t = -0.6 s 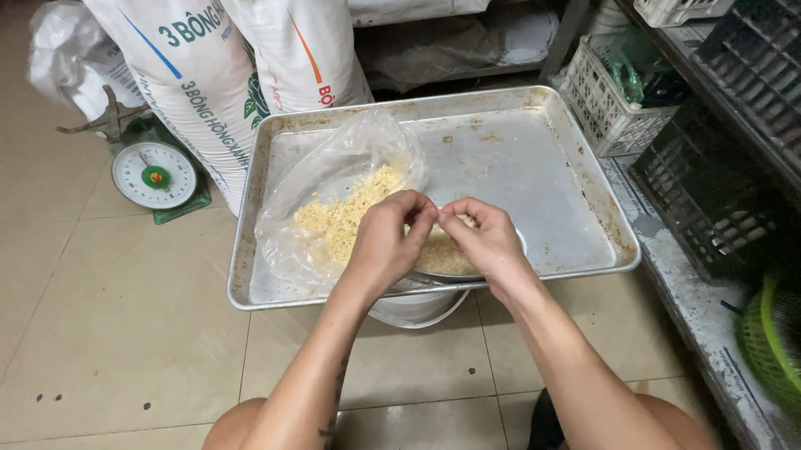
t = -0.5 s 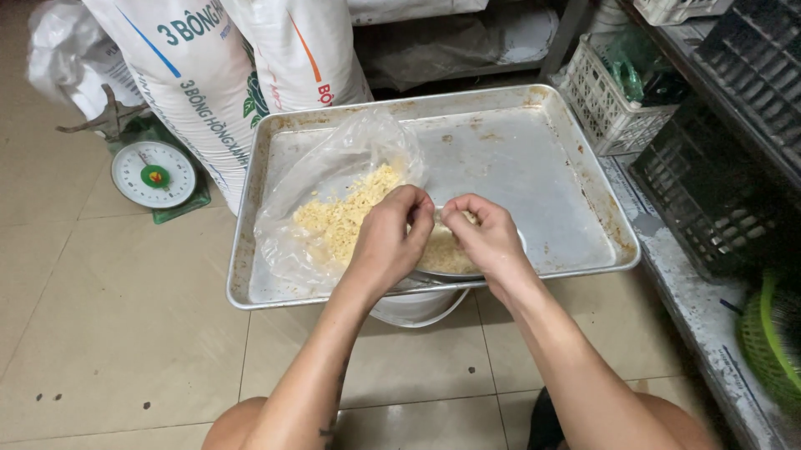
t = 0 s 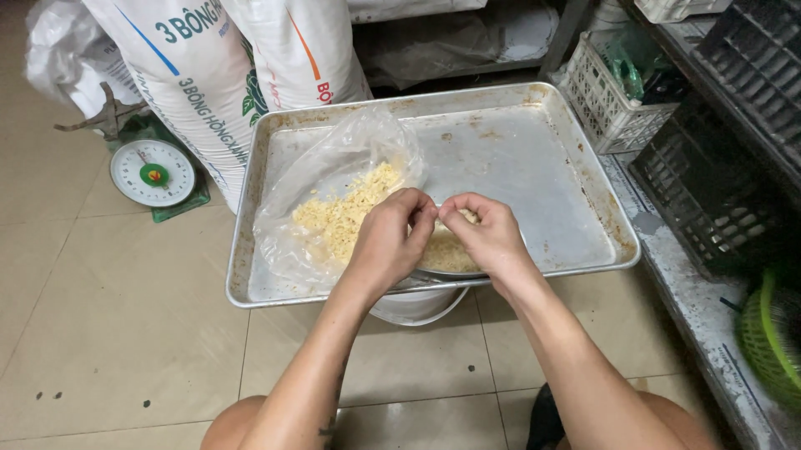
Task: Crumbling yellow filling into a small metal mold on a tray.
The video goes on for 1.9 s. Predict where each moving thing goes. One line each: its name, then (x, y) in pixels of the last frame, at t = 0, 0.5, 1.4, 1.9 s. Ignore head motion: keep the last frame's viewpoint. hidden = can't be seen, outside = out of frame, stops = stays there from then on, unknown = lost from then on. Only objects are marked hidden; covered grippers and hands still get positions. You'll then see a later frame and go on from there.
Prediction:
small lump of pale yellow filling: (468, 215) (469, 215) (471, 213) (444, 215)

